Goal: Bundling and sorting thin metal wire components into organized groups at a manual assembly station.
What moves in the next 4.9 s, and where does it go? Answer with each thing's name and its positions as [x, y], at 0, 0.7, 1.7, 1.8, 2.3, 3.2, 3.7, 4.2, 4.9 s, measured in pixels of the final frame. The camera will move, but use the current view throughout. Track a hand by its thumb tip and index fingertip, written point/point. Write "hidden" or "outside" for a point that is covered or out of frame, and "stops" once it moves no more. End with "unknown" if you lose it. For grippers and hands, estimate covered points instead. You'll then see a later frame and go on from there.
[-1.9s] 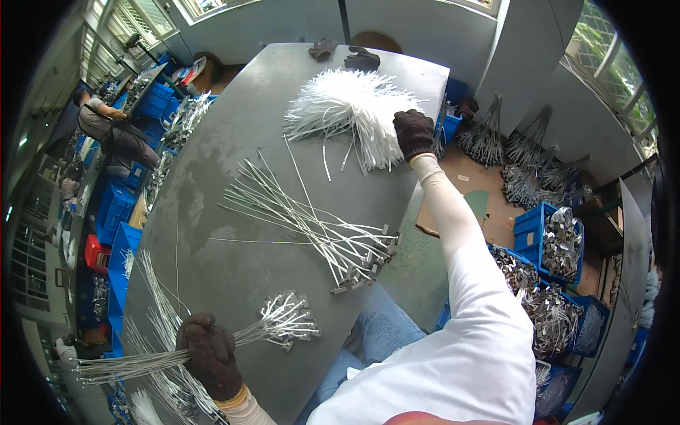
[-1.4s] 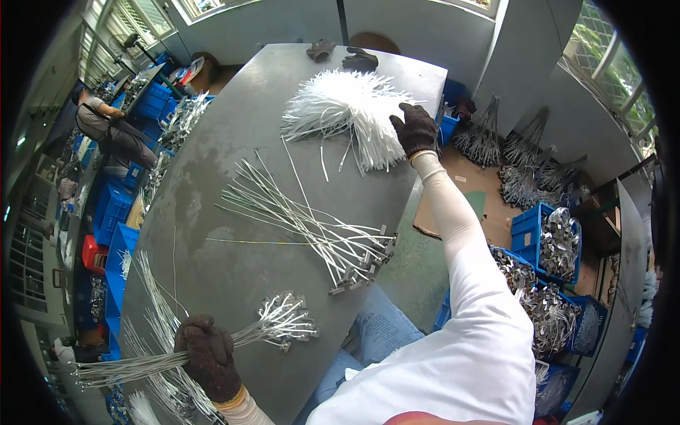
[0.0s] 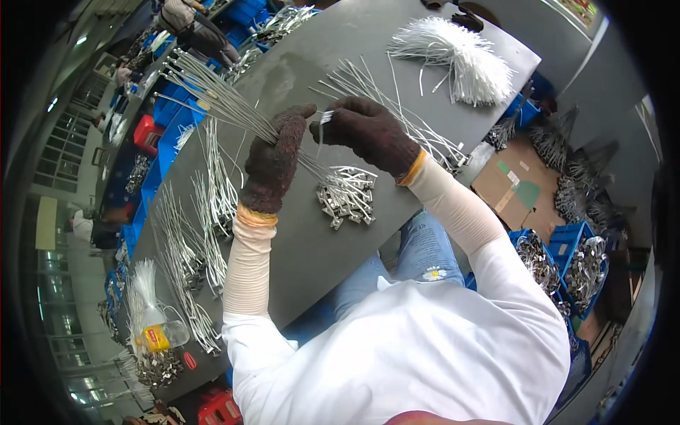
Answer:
bundle of metal wires with clip ends: [287, 146] [291, 142] [302, 143] [304, 146] [318, 140] [301, 149] [297, 144] [292, 154] [303, 148]
white plastic tie strip: [324, 123] [342, 112] [326, 121] [316, 127] [317, 133] [322, 146] [309, 169] [296, 194] [298, 152]
left hand: [300, 122]/[309, 111] [294, 119]/[299, 133] [312, 127]/[309, 117] [310, 152]/[302, 146] [338, 166]/[336, 161] [318, 160]/[310, 149] [306, 161]/[305, 155] [317, 174]/[316, 164] [327, 184]/[319, 179]
right hand: [335, 113]/[327, 114] [387, 106]/[371, 99] [328, 126]/[325, 129] [334, 120]/[332, 124] [317, 139]/[313, 132] [344, 128]/[334, 123] [355, 120]/[353, 100] [323, 154]/[301, 141] [299, 89]/[287, 99]

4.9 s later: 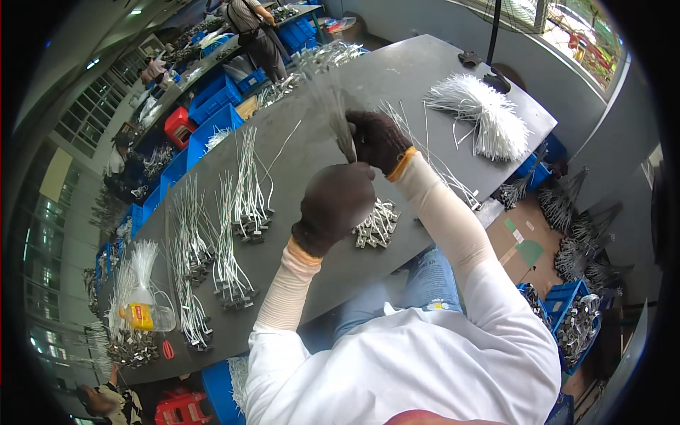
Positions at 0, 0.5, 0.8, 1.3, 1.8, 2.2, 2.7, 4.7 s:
bundle of metal wires with clip ends: [354, 161] [342, 161] [341, 157] [347, 160] [350, 162] [353, 164] [412, 140] hidden
white plastic tie strip: [350, 163] [356, 141] [331, 205] [328, 171] [341, 157] [357, 161] [377, 183] hidden
left hand: [371, 194]/[365, 188] [355, 173]/[351, 166] [346, 169]/[341, 163] [347, 171]/[336, 150] [354, 174]/[345, 166] [332, 180]/[327, 180] [411, 180]/[417, 183] [261, 238]/[257, 235]
right hand: [358, 114]/[345, 119] [393, 191]/[373, 172] [362, 169]/[341, 152] [362, 168]/[348, 163] [355, 160]/[351, 164] [384, 142]/[377, 135] [346, 112]/[353, 120] [511, 261]/[518, 259]

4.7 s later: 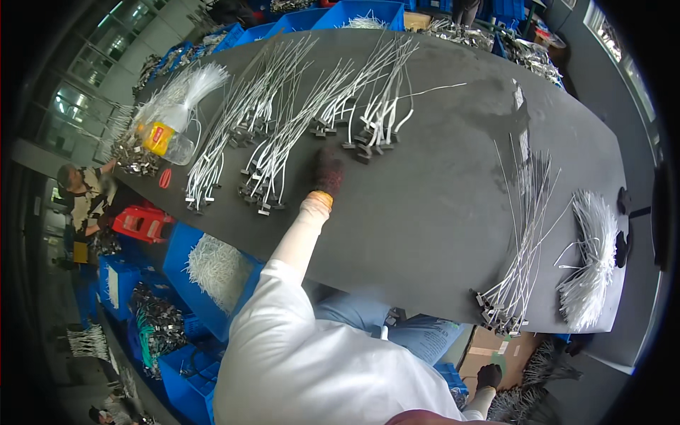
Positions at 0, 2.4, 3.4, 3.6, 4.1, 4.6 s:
bundle of metal wires with clip ends: [377, 98] [426, 206] [366, 208] [385, 173] [432, 144] [456, 137]
left hand: [335, 153]/[334, 147] [394, 234]/[398, 208] [299, 226]/[320, 204] [270, 198]/[294, 173] [424, 169]/[426, 60] [518, 136]/outside
right hand: [482, 368]/[486, 373] [423, 180]/[423, 183] [319, 190]/[324, 170] [266, 183]/[274, 197] [373, 156]/[385, 134] [385, 140]/[411, 107]

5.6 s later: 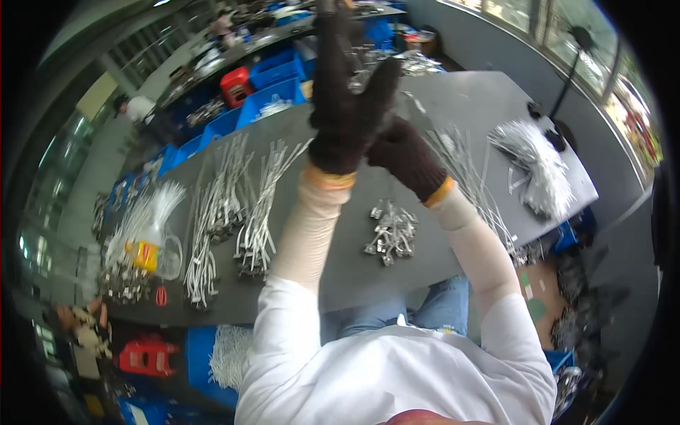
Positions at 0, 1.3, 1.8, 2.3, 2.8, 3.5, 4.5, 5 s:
bundle of metal wires with clip ends: [372, 133] [418, 154] [431, 158] [403, 164] [358, 167] [397, 161] [398, 131] [388, 121]
left hand: [403, 67]/[357, 19] [431, 59]/[401, 39] [466, 119]/[459, 88] [437, 65]/[433, 58] [379, 51]/[376, 62] [420, 77]/[419, 71] [417, 88]/[418, 74] [403, 92]/[410, 73]
right hand: [368, 137]/[366, 125] [446, 63]/[437, 47] [462, 77]/[450, 63] [415, 63]/[401, 38] [432, 201]/[426, 185] [416, 244]/[412, 230] [420, 185]/[422, 181] [396, 197]/[399, 197]

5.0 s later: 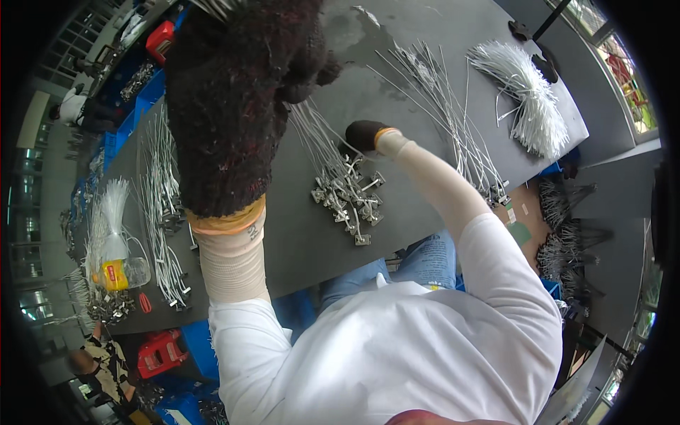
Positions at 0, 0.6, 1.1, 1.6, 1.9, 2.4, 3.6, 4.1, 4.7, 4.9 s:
bundle of metal wires with clip ends: [297, 106] [286, 120] [298, 124] [310, 130] [308, 115] [302, 120] [311, 147] [365, 113] [357, 109] [353, 100]
left hand: [323, 23]/outside outside outside outside outside/[301, 8] outside [332, 163]/[342, 138] [343, 172]/[317, 168] [341, 170]/[335, 161] [337, 169]/[335, 161]
right hand: [351, 138]/[355, 136] [392, 153]/[396, 147] [395, 146]/[399, 146] [357, 215]/[360, 196] [345, 220]/[343, 204] [358, 219]/[351, 204] [164, 23]/outside [138, 85]/[141, 45] [146, 62]/[151, 24] [172, 27]/outside

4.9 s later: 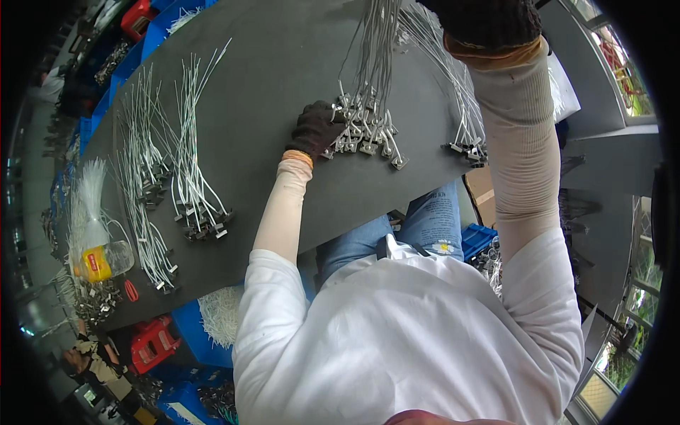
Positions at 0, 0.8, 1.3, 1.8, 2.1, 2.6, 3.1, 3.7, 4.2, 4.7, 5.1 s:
bundle of metal wires with clip ends: [379, 37] [377, 44] [382, 52] [394, 65] [372, 60] [387, 43] [387, 36] [374, 36] [413, 69] [404, 75] [417, 72]
left hand: [340, 121]/[338, 114] [329, 111]/[331, 106] [331, 153]/[328, 141] [398, 11]/outside outside outside outside outside outside/[418, 23] outside/[395, 19] outside/[412, 21]

